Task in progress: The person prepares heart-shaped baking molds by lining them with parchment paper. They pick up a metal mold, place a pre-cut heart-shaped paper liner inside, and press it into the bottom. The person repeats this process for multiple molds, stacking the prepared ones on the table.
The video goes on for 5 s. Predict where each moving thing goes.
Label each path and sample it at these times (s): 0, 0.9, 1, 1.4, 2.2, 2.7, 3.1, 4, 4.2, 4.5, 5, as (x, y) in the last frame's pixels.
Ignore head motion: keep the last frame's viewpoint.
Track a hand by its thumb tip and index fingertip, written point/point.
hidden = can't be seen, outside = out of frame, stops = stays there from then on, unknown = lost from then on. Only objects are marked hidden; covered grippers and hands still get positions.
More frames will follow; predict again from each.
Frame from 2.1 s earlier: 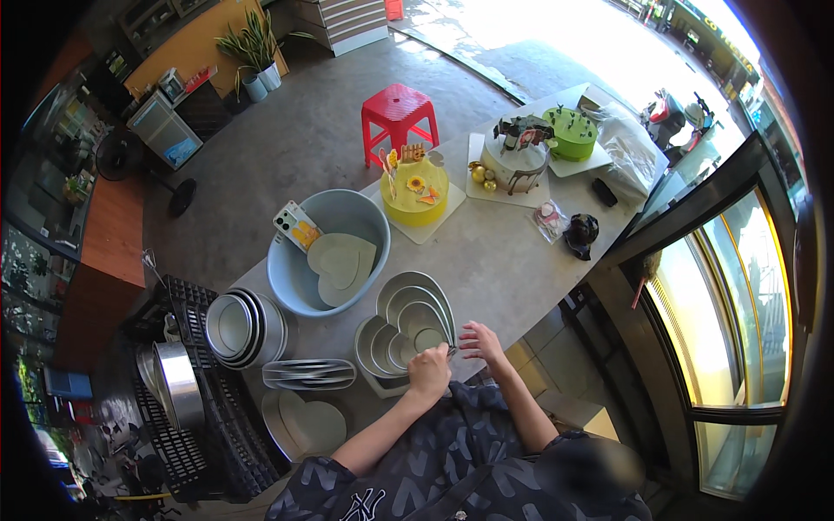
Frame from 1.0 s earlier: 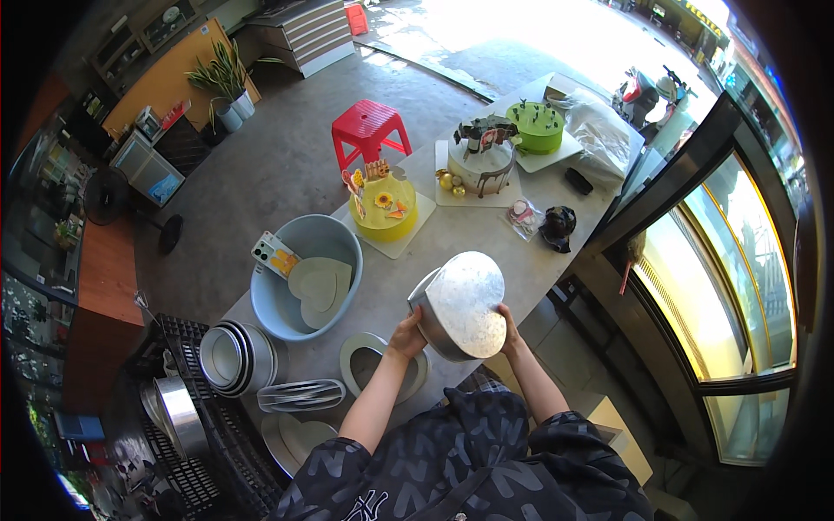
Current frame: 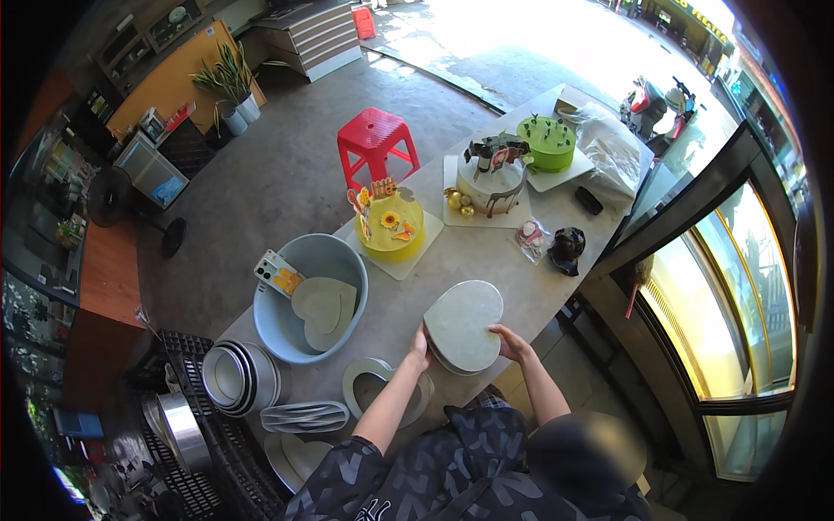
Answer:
nested stack of heart-shaped metal molds: (464, 327) (447, 331) stops
heart-shaped open-bottom metal mold: (386, 392) (383, 393) (382, 393) (379, 387) (461, 319) (453, 324) (453, 324) (457, 324) (458, 323) (453, 322) (459, 325)
left hand: (422, 321)/(441, 321) (407, 425)/(407, 412) (402, 426)/(403, 416) (394, 423)/(401, 418) (426, 335)/(436, 320) (422, 345)/(432, 331) (426, 349)/(434, 332) (451, 352)/(435, 330) (444, 350)/(414, 329) (439, 344)/(419, 330) (453, 356)/(427, 336)
right hand: (490, 328)/(478, 329) (478, 321)/(498, 302) (464, 320)/(482, 296) (417, 378)/(432, 358) (482, 334)/(497, 335) (479, 339)/(495, 338) (479, 338)/(497, 337) (489, 325)/(484, 333) (489, 324)/(484, 333) (484, 326)/(482, 333) (485, 336)/(493, 349)

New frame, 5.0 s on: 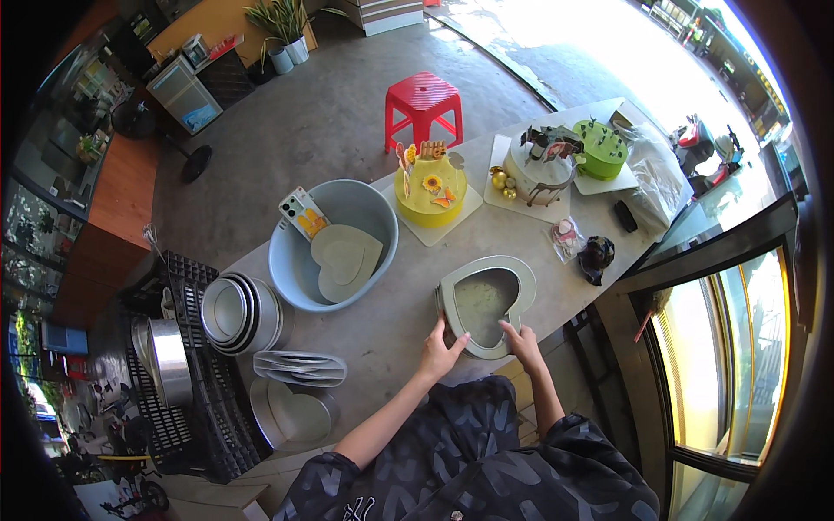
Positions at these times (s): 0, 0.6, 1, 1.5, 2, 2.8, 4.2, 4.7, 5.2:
heart-shaped open-bottom metal mold: (486, 305) (487, 303) (502, 290) (517, 281) (517, 279) (505, 278) (481, 276) (483, 276) (492, 274)
left hand: (467, 335)/(444, 310) (468, 335)/(433, 313) (471, 315)/(448, 304) (436, 334)/(435, 328) (402, 378)/(410, 370) (463, 349)/(456, 324) (470, 332)/(468, 300) (468, 324)/(449, 296) (475, 322)/(459, 293)
right hand: (501, 322)/(505, 337) (507, 316)/(513, 313) (529, 304)/(527, 300) (535, 288)/(557, 281) (539, 299)/(553, 278) (535, 299)/(547, 285) (495, 300)/(518, 285) (499, 302)/(520, 287) (509, 299)/(530, 286)

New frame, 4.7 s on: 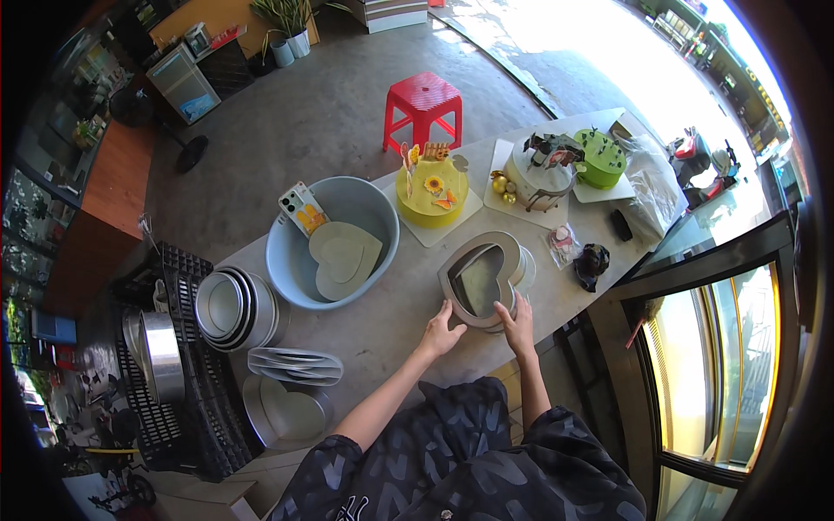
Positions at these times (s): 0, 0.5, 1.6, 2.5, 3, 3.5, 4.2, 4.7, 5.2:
large heart-shaped open-bottom metal mold: (285, 412) (285, 412) (285, 412) (300, 419) (312, 444) (324, 394) (344, 369) (377, 337) (399, 316)
large heart-shaped metal base plate: (292, 413) (292, 413) (292, 413) (306, 418) (315, 440) (318, 397) (325, 382) (267, 390) outside
left hand: (464, 326)/(446, 298) (472, 323)/(455, 295) (343, 404)/(343, 398) (346, 434)/(346, 438) (370, 465)/(367, 452) (376, 440)/(379, 418) (308, 425)/(278, 401) (218, 448)/(237, 456) outside
right hand: (496, 305)/(516, 290) (505, 302)/(526, 289) (387, 346)/(384, 333) (340, 415)/(347, 393) (337, 407)/(333, 414) (377, 353)/(346, 378) (394, 356)/(355, 363) (434, 351)/(382, 344) (463, 336)/(420, 321)

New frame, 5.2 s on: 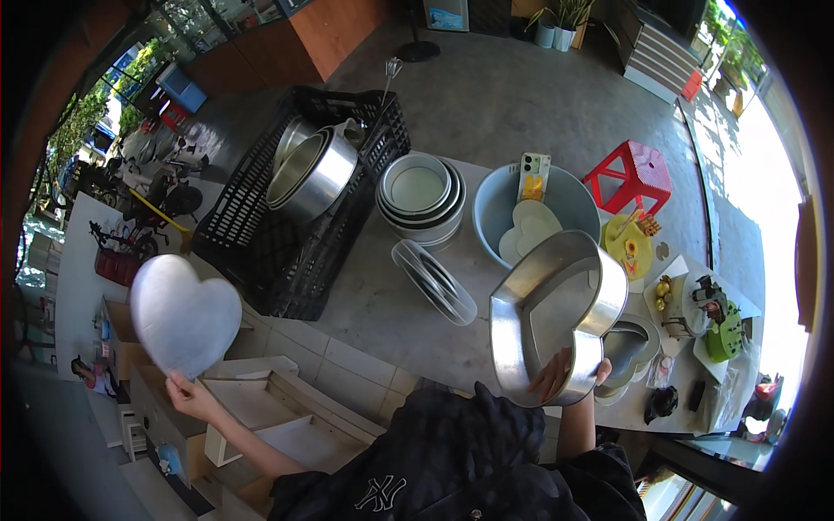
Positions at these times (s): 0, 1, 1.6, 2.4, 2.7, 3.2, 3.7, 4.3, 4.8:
large heart-shaped open-bottom metal mold: (558, 319) (549, 321) (524, 348) (485, 356) (502, 353) (492, 286) (456, 272) (438, 269) (439, 280)
large heart-shaped metal base plate: (185, 317) (224, 289) (379, 255) (522, 246) (574, 261) (639, 312) (559, 347) (559, 287) (560, 271)
left hand: (173, 378)/(172, 371) (240, 328)/(249, 332) (344, 319)/(354, 307) (454, 299)/(465, 289) (488, 290)/(488, 300) (447, 244)/(449, 264) (395, 226)/(401, 242) (370, 229)/(379, 239) (371, 239)/(379, 252)
right hand: (585, 372)/(564, 336) (578, 368)/(560, 342) (527, 371)/(512, 357) (571, 346)/(554, 325) (589, 338)/(582, 339) (651, 366)/(639, 371) (583, 366)/(569, 368) (579, 319)/(564, 316) (568, 300)/(558, 304)

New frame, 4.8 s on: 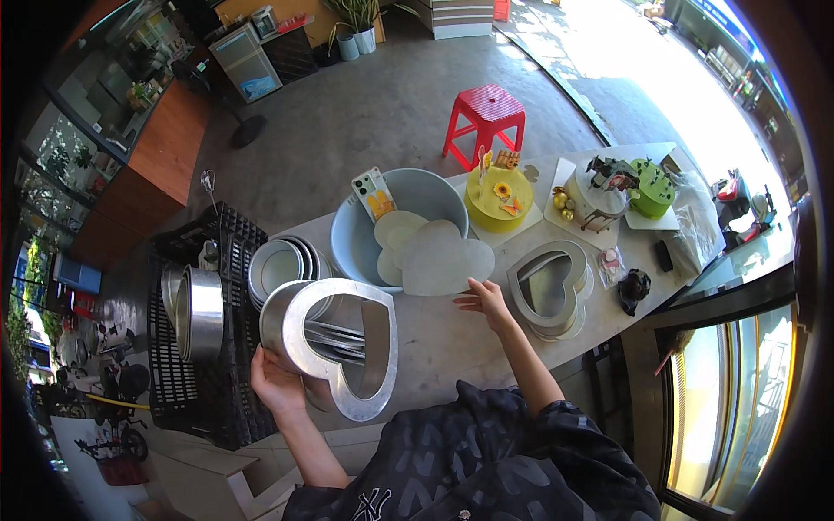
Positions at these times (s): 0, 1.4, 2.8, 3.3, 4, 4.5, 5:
large heart-shaped open-bottom metal mold: (331, 346) (348, 344) (588, 314) (558, 288) (552, 276) stops
left hand: (254, 350)/(265, 356) (260, 338)/(275, 333) (507, 302)/(504, 287) (505, 291)/(507, 270) (507, 265)/(506, 247) (502, 274)/(506, 248) (498, 264)/(508, 244)
right hand: (469, 279)/(465, 287) (492, 296)/(486, 301) (610, 367)/(598, 354) (561, 337)/(558, 339) (539, 318)/(536, 320) (532, 323)/(537, 328) (517, 319)/(527, 326)

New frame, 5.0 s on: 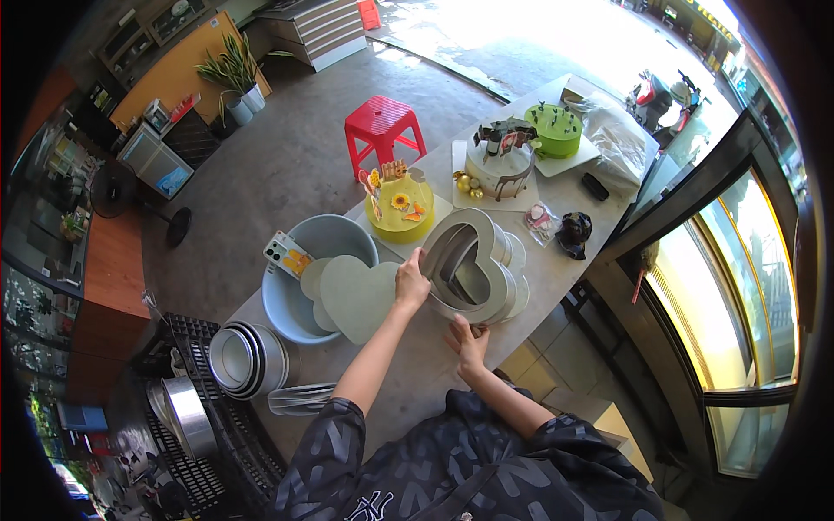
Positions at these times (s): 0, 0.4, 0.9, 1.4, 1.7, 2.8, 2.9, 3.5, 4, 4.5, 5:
large heart-shaped metal base plate: (360, 297) (360, 297) (383, 305) (409, 328) (411, 328) (420, 328) (424, 324) (419, 330) (413, 345) (382, 382) (353, 406)
stack of smaller heart-shaped metal base plates: (314, 288) (314, 288) (314, 288) (314, 288) (328, 290) (373, 328) (388, 324) (405, 322) (406, 339) (365, 381) (334, 410)
left hand: (420, 273)/(422, 251) (425, 272)/(423, 251) (389, 293)/(383, 271) (337, 308)/(321, 302) (335, 304)/(313, 308) (381, 345)/(372, 339) (390, 340)/(381, 336) (402, 339)/(378, 321) (410, 355)/(400, 353) (387, 398)/(379, 400) (309, 434)/(325, 421)
right hand: (457, 317)/(474, 318) (462, 313)/(480, 317) (461, 311)/(472, 316) (438, 334)/(456, 325) (442, 332)/(456, 317) (453, 316)/(452, 322) (453, 317)/(452, 323) (448, 336)/(457, 325) (447, 321)/(456, 324) (406, 356)/(411, 357) (390, 383)/(385, 378)

